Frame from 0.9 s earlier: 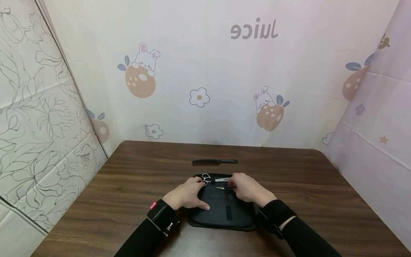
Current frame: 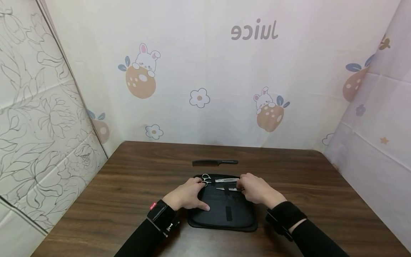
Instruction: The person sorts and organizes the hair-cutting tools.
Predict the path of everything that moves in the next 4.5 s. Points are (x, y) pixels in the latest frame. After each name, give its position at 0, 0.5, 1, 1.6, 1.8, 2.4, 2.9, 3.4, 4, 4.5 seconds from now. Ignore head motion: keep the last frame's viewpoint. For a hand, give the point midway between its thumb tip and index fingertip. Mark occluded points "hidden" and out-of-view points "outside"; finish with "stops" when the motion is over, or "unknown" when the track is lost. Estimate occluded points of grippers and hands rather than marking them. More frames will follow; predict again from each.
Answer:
right hand: (247, 193) (246, 192) (245, 192) (243, 192) (244, 191) (243, 191) (241, 192) (240, 192) stops

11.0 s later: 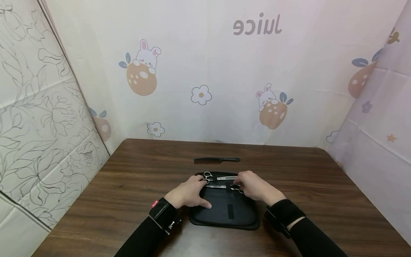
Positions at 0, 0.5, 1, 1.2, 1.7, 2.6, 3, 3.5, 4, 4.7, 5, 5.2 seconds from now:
right hand: (244, 188) (243, 188) (241, 187) (241, 188) (241, 188) (238, 182) (234, 173) (231, 164) (229, 161) (227, 159) (223, 158) (223, 161)

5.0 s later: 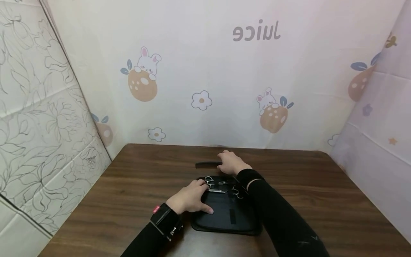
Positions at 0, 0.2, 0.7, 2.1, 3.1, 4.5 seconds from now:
black comb with handle: (218, 164) (218, 165) (220, 168) (221, 169) (222, 170) (221, 178)
right hand: (225, 162) (224, 165) (228, 174) (232, 173) (231, 171) (235, 182)

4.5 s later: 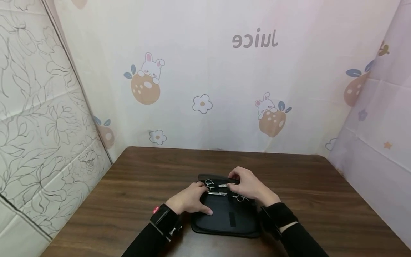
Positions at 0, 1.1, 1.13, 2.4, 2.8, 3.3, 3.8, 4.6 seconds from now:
black comb with handle: (221, 179) (223, 183) (223, 183) (220, 189) (220, 190) (219, 187) stops
left hand: (216, 202) (212, 193) (211, 192) (225, 193) (226, 194) (216, 188) (210, 186) (214, 190)
right hand: (234, 183) (240, 187) (240, 187) (229, 193) (228, 194) (235, 191) (239, 200) (243, 207)

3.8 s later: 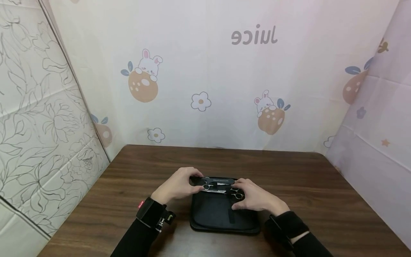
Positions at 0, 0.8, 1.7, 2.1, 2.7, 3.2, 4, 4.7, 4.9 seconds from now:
black comb with handle: (213, 183) (215, 185) (207, 195) (201, 196) (197, 203) (199, 208) (204, 210) stops
left hand: (209, 185) (213, 188) (206, 196) (198, 199) (196, 204) (199, 210) (203, 213) (205, 215) (206, 216)
right hand: (238, 198) (242, 205) (240, 202) stops

